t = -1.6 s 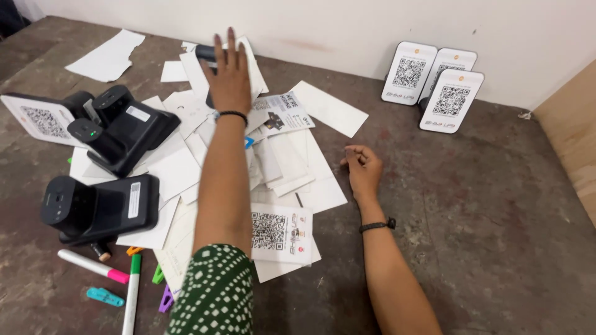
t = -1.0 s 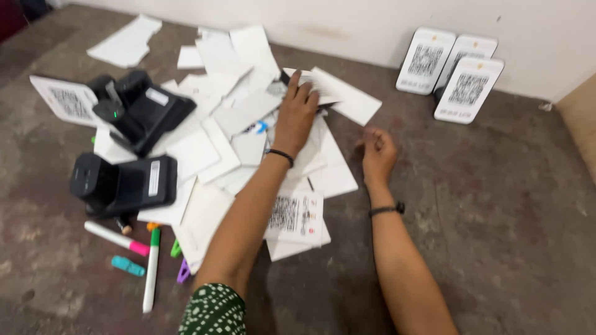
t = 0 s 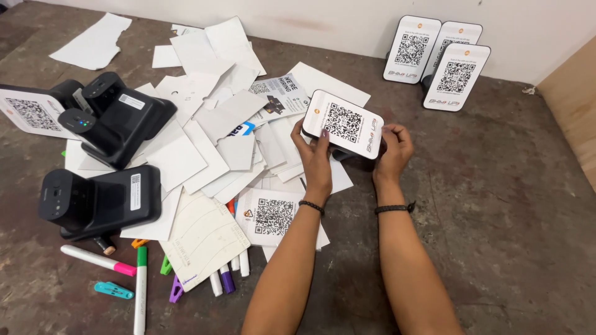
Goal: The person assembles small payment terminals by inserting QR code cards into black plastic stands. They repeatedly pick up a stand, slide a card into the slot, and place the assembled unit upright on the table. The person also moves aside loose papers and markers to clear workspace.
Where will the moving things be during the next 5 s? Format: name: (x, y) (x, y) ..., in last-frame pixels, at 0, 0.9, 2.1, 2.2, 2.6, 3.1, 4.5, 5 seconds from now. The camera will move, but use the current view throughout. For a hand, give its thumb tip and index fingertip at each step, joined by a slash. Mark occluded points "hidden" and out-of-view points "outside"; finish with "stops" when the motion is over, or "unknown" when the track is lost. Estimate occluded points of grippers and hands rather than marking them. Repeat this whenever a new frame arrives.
black stand with white QR code face: (343, 124) (359, 118) (400, 116) (399, 116) (400, 112) (405, 108) (404, 102) (405, 91)
left hand: (325, 132)/(306, 118) (351, 138)/(329, 115) (376, 164)/(373, 136) (378, 163)/(373, 136) (369, 166)/(376, 141) (360, 173)/(371, 143) (360, 171)/(371, 144) (363, 180)/(382, 144)
right hand: (386, 128)/(386, 126) (372, 126)/(392, 113) (379, 137)/(391, 136) (376, 139)/(386, 137) (376, 141)/(389, 136) (374, 138)/(392, 108) (375, 142)/(386, 116) (370, 131)/(388, 106)

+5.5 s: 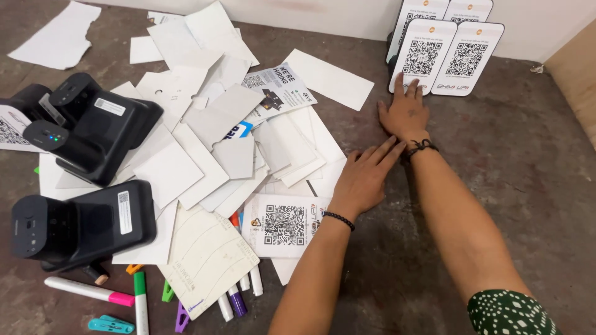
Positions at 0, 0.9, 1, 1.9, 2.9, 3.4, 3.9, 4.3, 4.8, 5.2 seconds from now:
black stand with white QR code face: (86, 222) (86, 222) (86, 222) (89, 224) (157, 189) (296, 145) (313, 145) (323, 141) (340, 146) (338, 142)
left hand: (376, 180)/(400, 143) (352, 154)/(359, 142) (347, 153)/(352, 143) (191, 162)/(157, 159) (224, 155)/(202, 147) (331, 157)/(329, 155) (304, 155)/(295, 140) (310, 150)/(300, 140) (323, 155)/(318, 153) (319, 153)/(318, 152)
right hand: (380, 104)/(403, 74) (359, 142)/(359, 136) (358, 146)/(358, 141) (340, 156)/(335, 153) (340, 154)/(334, 153) (342, 153)/(338, 151) (339, 149)/(341, 146) (345, 150)/(350, 140) (351, 150)/(360, 136) (323, 173)/(360, 136)

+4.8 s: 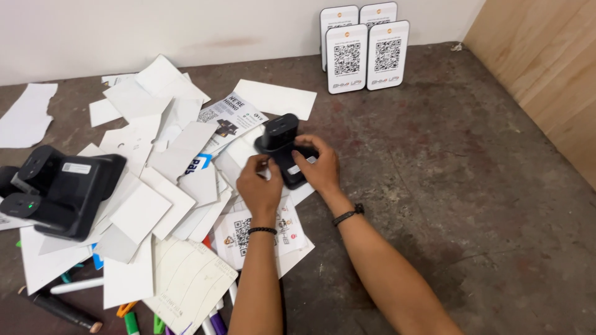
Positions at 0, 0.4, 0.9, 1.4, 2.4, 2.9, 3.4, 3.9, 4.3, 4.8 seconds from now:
black stand with white QR code face: (285, 151) (281, 148) (290, 135) (298, 133) (294, 146) (276, 165) (300, 178) (309, 145) (287, 145) (277, 141)
left hand: (272, 161)/(268, 161) (268, 160)/(268, 160) (270, 155)/(257, 135) (286, 158)/(265, 132) (284, 161)/(259, 134) (251, 154)/(259, 144) (277, 156)/(272, 138) (303, 164)/(293, 146) (279, 158)/(260, 141) (263, 153)/(252, 141)
right hand: (295, 152)/(300, 138) (277, 177)/(300, 138) (289, 156)/(305, 137) (311, 140)/(317, 129) (329, 139)/(324, 127) (327, 138)/(303, 129) (315, 143)/(307, 140) (345, 127)/(331, 120) (317, 150)/(323, 115) (285, 168)/(317, 114)

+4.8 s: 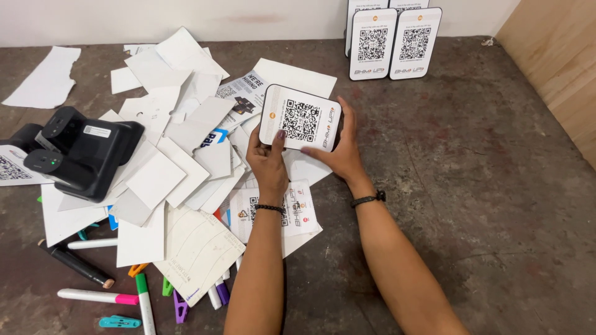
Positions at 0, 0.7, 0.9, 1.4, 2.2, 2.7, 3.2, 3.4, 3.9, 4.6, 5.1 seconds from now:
black stand with white QR code face: (301, 119) (352, 110) (372, 100) (419, 77) (419, 66) (415, 80) stops
black stand with white QR code face: (77, 175) (77, 175) (77, 175) (77, 175) (77, 175) (77, 175) (77, 175) (77, 175) (98, 167) (294, 130) (294, 113)
left hand: (282, 134)/(272, 120) (347, 177)/(345, 139) (345, 180)/(347, 144) (346, 180)/(346, 157) (345, 176)/(344, 157) (315, 150)/(321, 140) (218, 141)/(209, 129) (147, 139)/(109, 125) (105, 156)/(71, 139) (274, 148)/(273, 135) (277, 148)/(258, 131)
right hand: (302, 151)/(340, 98) (331, 137)/(374, 110) (349, 129)/(393, 100) (394, 102)/(438, 76) (395, 93)/(440, 68) (327, 131)/(334, 118) (288, 151)/(288, 148) (287, 153)/(287, 149) (284, 153)/(285, 150) (308, 134)/(310, 123) (315, 131)/(321, 124)

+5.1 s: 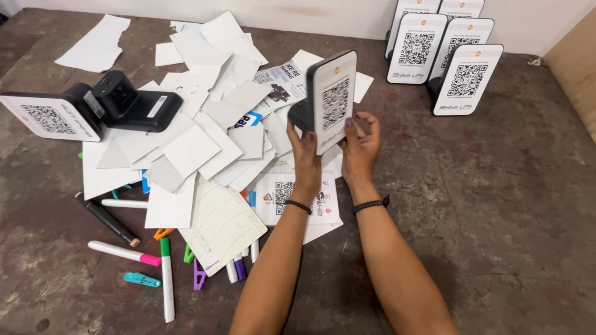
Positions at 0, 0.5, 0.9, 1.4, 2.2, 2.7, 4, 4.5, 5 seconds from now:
black stand with white QR code face: (332, 101) (337, 125) (343, 129) (327, 122) (349, 109) (369, 111) (330, 114) (383, 105) (399, 105)
left hand: (311, 134)/(292, 115) (335, 142)/(290, 107) (328, 135)/(302, 112) (310, 132)/(287, 115) (327, 136)/(306, 109) (351, 155)/(355, 122) (321, 128)/(305, 114) (338, 162)/(358, 136) (351, 168)/(366, 146)
right hand: (350, 122)/(356, 116) (350, 138)/(379, 103) (368, 120)/(381, 114) (335, 132)/(360, 103) (344, 131)/(364, 103) (396, 126)/(370, 108) (325, 152)/(354, 103) (359, 131)/(397, 109) (372, 140)/(413, 107)

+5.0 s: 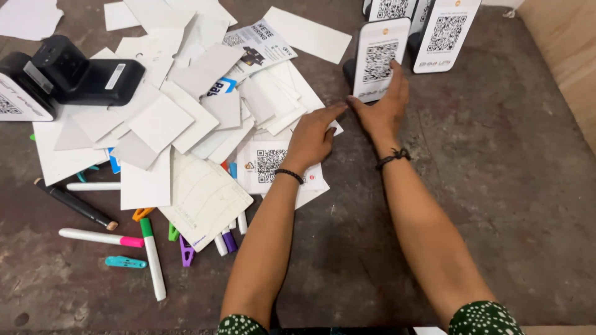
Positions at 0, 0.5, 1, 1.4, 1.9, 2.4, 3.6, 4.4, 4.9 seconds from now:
black stand with white QR code face: (379, 61) (395, 34) (392, 26) (394, 22) (396, 27) stops
black stand with white QR code face: (91, 75) (91, 75) (91, 75) (91, 75) (91, 75) (91, 75) (91, 75) (138, 70) (132, 42)
left hand: (332, 131)/(347, 107) (339, 134)/(348, 116) (341, 135)/(347, 121) (343, 135)/(348, 123) (344, 138)/(349, 125) (343, 135)/(348, 123) (251, 83)/(249, 69) (188, 96)/(148, 81) (174, 44)/(152, 46)
right hand: (352, 101)/(393, 63) (365, 76)/(412, 39) (381, 61)/(386, 46) (375, 66)/(375, 53) (409, 74)/(426, 61) (401, 80)/(427, 59) (299, 100)/(292, 96) stops

